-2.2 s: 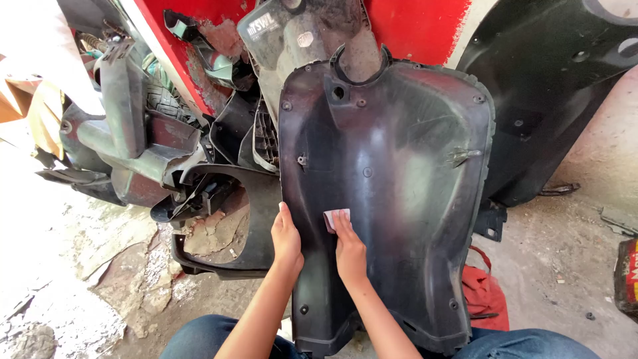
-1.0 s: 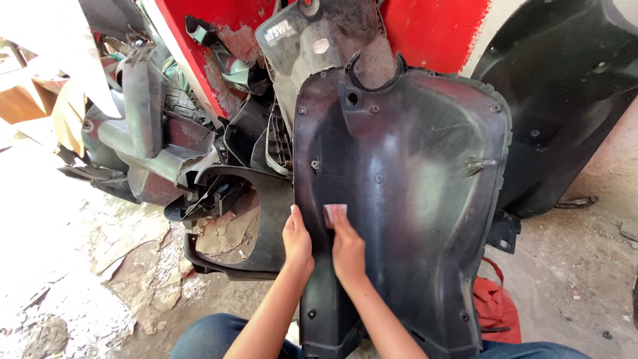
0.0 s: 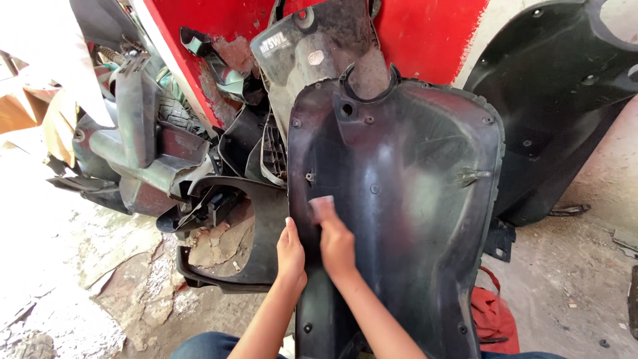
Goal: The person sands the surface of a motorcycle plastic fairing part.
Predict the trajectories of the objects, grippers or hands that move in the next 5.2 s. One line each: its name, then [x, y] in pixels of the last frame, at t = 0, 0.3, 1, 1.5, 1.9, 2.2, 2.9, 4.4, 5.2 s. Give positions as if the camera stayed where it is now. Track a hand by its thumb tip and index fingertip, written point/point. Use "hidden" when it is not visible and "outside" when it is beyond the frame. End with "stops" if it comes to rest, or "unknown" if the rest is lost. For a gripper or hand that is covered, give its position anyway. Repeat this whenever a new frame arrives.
small folded piece of sandpaper: [322, 208] [314, 214] [311, 211] [318, 201] [318, 202] [320, 202] [315, 214] [320, 237] [325, 232]
right hand: [327, 222]/[321, 203] [319, 227]/[315, 204] [315, 226]/[312, 206] [323, 216]/[319, 196] [324, 213]/[320, 195] [324, 216]/[320, 196] [322, 232]/[316, 210] [328, 253]/[321, 231] [331, 246]/[327, 226]

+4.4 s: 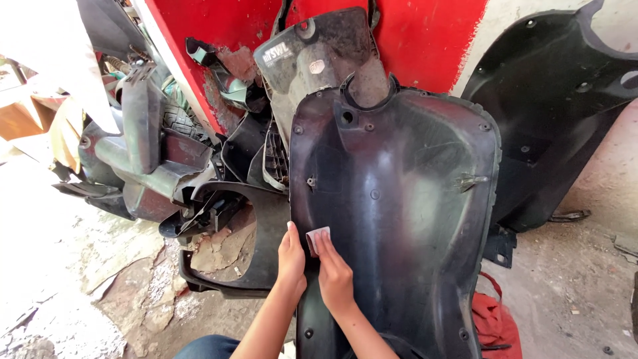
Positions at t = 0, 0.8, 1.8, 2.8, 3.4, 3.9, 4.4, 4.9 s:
small folded piece of sandpaper: [319, 240] [324, 236] [320, 224] [340, 199] [326, 200] [338, 188] [348, 199] [339, 219]
right hand: [327, 257]/[319, 235] [330, 250]/[326, 229] [328, 240]/[321, 219] [342, 209]/[339, 192] [329, 212]/[326, 192] [341, 206]/[338, 184] [351, 214]/[346, 192] [346, 240]/[337, 216]

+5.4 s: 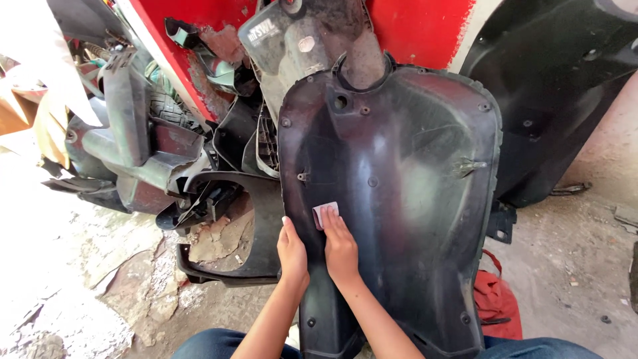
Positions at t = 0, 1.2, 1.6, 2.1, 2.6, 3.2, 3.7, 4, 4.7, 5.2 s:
small folded piece of sandpaper: [326, 214] [337, 224] [332, 230] [323, 237] [338, 238] [331, 248] [327, 254] [340, 254] [348, 263] [324, 270]
right hand: [332, 230]/[325, 209] [344, 241]/[335, 218] [338, 249]/[331, 226] [330, 256]/[323, 233] [343, 252]/[337, 234] [337, 263]/[333, 244] [331, 271]/[327, 248] [343, 267]/[341, 247] [353, 278]/[349, 259] [332, 289]/[325, 265]

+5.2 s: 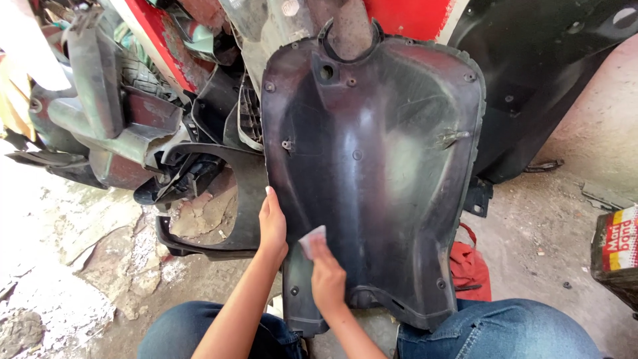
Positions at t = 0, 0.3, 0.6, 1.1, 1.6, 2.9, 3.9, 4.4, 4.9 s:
black plastic motorcycle fairing panel: [370, 182] [370, 181] [373, 180] [373, 180] [372, 179] [372, 181] [367, 166] [365, 168] [370, 166]
small folded piece of sandpaper: [313, 241] [334, 237] [337, 235] [317, 240] [322, 249] [324, 256] [327, 250] [321, 257] [337, 248]
left hand: [268, 189]/[288, 187] [268, 188]/[288, 189] [271, 186]/[293, 197] [269, 187]/[290, 214] [269, 187]/[290, 210] [271, 189]/[284, 215] [254, 182]/[270, 211] [254, 185]/[271, 210] [256, 183]/[285, 191]
right hand: [320, 259]/[314, 236] [336, 252]/[330, 235] [342, 249]/[337, 230] [324, 256]/[317, 236] [330, 266]/[324, 247] [331, 271]/[325, 252] [332, 267]/[327, 246] [329, 272]/[320, 253] [345, 261]/[338, 244]

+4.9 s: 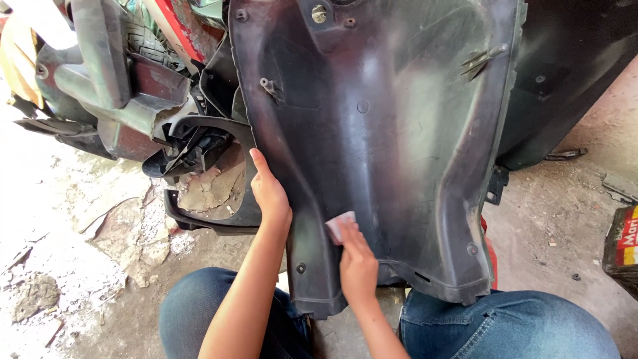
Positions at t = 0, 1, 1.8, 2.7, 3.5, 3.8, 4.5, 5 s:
small folded piece of sandpaper: [341, 226] [326, 242] [337, 251] [335, 263] [333, 273] [332, 280] [318, 293] [340, 276]
left hand: [252, 152]/[285, 163] [251, 151]/[285, 160] [253, 151]/[283, 157] [254, 151]/[285, 164] [255, 150]/[286, 167] [257, 150]/[283, 173] [258, 150]/[289, 168] [261, 150]/[289, 176]
right hand: [349, 241]/[341, 221] [334, 258]/[328, 236] [345, 266]/[341, 247] [343, 280]/[337, 256] [342, 290]/[336, 267] [346, 298]/[334, 275] [336, 305]/[314, 290] [355, 296]/[343, 272]

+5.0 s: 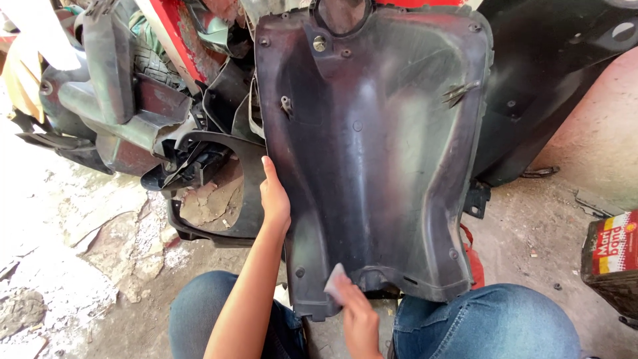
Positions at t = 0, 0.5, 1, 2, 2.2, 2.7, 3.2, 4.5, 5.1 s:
black plastic motorcycle fairing panel: [373, 153] [374, 154] [372, 154] [378, 125] [381, 122] [406, 129] [401, 117] [376, 103] [374, 107]
small folded piece of sandpaper: [337, 282] [335, 274] [378, 257] [455, 122] [463, 114] [478, 113] [481, 120] [457, 104] [313, 228]
left hand: [263, 160]/[289, 185] [266, 160]/[289, 186] [264, 155]/[281, 188] [253, 103]/[279, 117] [242, 118]/[277, 129] [303, 187]/[298, 200] [284, 201]/[283, 210] [263, 227]/[279, 228] [253, 240]/[272, 233]
right hand: [351, 302]/[340, 278] [345, 294]/[339, 270] [382, 270]/[384, 255] [462, 126]/[458, 121] [470, 121]/[466, 120] [485, 118]/[481, 122] [486, 125]/[482, 129] [461, 110]/[462, 108] [327, 238]/[308, 234]

